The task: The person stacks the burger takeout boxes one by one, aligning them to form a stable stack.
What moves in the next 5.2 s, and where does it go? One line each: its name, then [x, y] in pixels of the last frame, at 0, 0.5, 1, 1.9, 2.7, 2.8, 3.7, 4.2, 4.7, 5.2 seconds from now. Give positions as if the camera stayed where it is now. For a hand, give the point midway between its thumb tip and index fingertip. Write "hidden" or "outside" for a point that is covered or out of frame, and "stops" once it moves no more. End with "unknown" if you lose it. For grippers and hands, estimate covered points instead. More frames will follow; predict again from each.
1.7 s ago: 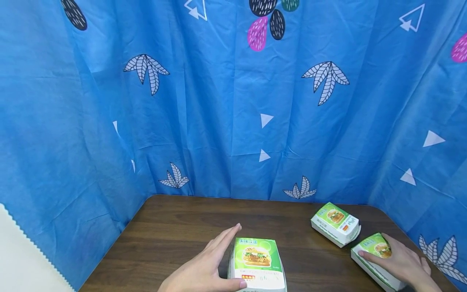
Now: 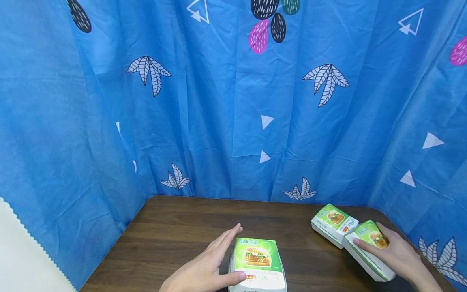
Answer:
green and white burger box: [369, 250] [363, 242] [356, 237] [343, 232] [334, 231] [333, 231] [318, 233] [305, 235] [287, 240] [276, 246]
right hand: [374, 232] [367, 226] [358, 220] [343, 217] [333, 216] [333, 216] [313, 220] [296, 225] [277, 231] [263, 239]

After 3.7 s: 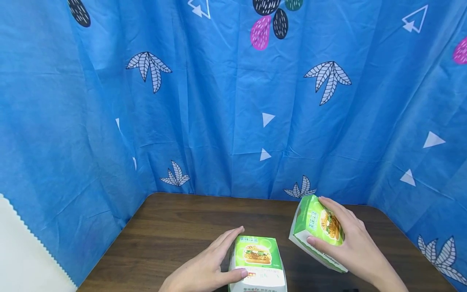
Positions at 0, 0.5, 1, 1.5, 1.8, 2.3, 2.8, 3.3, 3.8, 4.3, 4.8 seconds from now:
green and white burger box: [319, 231] [306, 234] [289, 238] [277, 244] [271, 247] [267, 246] [264, 247] [262, 248] [261, 246] [259, 247] [256, 246]
right hand: [314, 219] [298, 223] [278, 230] [265, 237] [259, 240] [254, 240] [251, 242] [250, 239] [262, 223] [255, 224] [253, 226]

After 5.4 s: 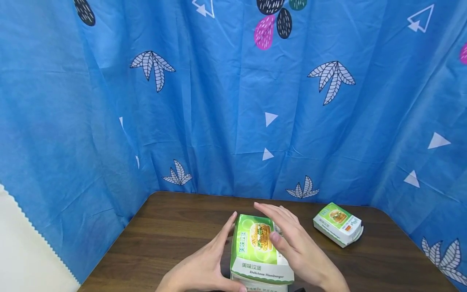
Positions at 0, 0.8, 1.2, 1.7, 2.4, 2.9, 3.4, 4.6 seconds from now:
left hand: [236, 250] [237, 244] [238, 242] [239, 240] [239, 240] [239, 239] stops
right hand: [264, 222] [290, 206] [300, 200] [316, 193] [340, 191] [348, 195] [349, 200] [350, 218]

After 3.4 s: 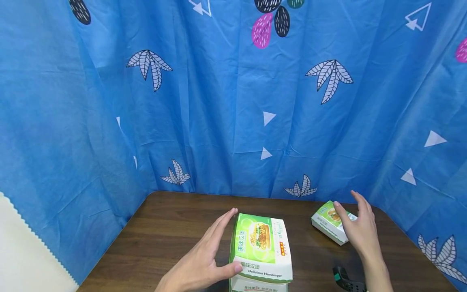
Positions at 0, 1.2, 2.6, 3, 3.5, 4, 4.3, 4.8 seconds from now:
right hand: [348, 199] [348, 216] [340, 226] stops

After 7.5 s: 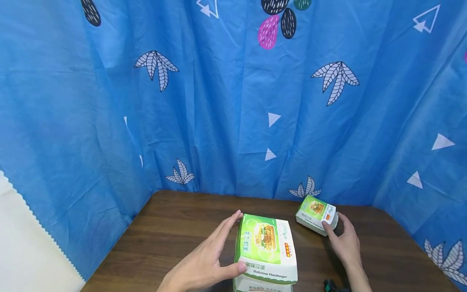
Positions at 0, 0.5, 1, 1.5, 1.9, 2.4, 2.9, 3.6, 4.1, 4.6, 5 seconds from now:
green and white burger box: [317, 215] [317, 215] [316, 215] [316, 215] [315, 215] [313, 218] [311, 223] [310, 226] [310, 226] [310, 224] [310, 220]
right hand: [335, 219] [332, 216] [329, 212] [328, 213] [326, 215] [323, 219] [321, 223] [320, 229] [320, 228] [320, 224] [321, 220]

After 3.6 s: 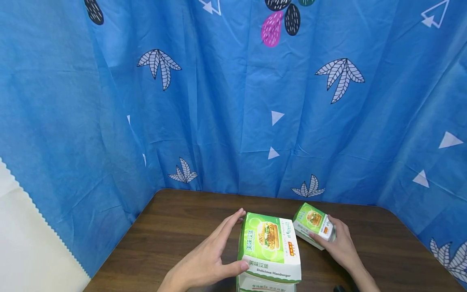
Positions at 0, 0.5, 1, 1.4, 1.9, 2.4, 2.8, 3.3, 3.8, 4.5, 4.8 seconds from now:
green and white burger box: [314, 225] [313, 225] [314, 223] [314, 219] [316, 214] [318, 207] [319, 203] [319, 199] [315, 198] [303, 204] [292, 211]
right hand: [323, 228] [324, 227] [324, 224] [324, 219] [327, 213] [330, 208] [331, 204] [330, 201] [328, 200] [318, 202] [305, 207]

